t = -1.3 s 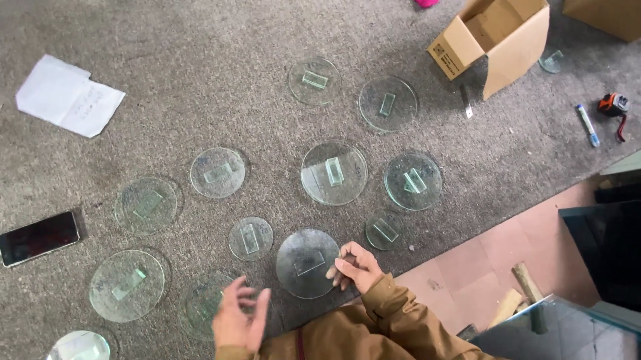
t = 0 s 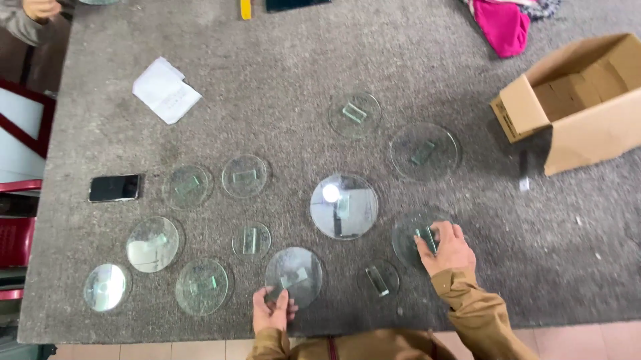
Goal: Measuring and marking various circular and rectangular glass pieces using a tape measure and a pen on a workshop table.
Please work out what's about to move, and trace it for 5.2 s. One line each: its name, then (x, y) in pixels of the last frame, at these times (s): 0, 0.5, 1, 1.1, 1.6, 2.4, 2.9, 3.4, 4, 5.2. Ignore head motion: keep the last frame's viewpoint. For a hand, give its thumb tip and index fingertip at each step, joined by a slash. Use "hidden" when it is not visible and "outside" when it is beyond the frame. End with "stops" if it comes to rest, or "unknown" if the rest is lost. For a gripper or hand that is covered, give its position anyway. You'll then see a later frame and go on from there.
clear round glass lid with rectangular handle: (355, 114) (355, 112) (382, 133) (379, 148) (392, 200) (411, 253) (411, 263) (311, 290) (232, 305) (250, 305)
right hand: (418, 239)/(433, 232) (349, 118)/(361, 106) (387, 133)/(369, 136) (379, 152)/(364, 149) (398, 209)/(383, 194) (470, 251)/(410, 239) (452, 258)/(410, 254) (340, 275)/(306, 281) (250, 296)/(225, 295) (270, 303)/(248, 294)

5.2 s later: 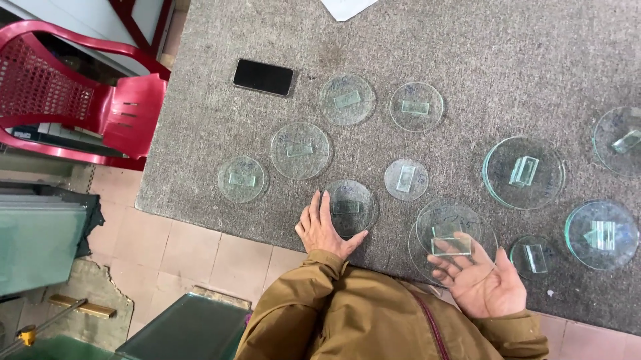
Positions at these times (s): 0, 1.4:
clear round glass lid with rectangular handle: (453, 246) (468, 254)
left hand: (367, 231)/(325, 193) (263, 182)/(207, 174)
right hand: (501, 252)/(455, 234) (524, 257)/(470, 243)

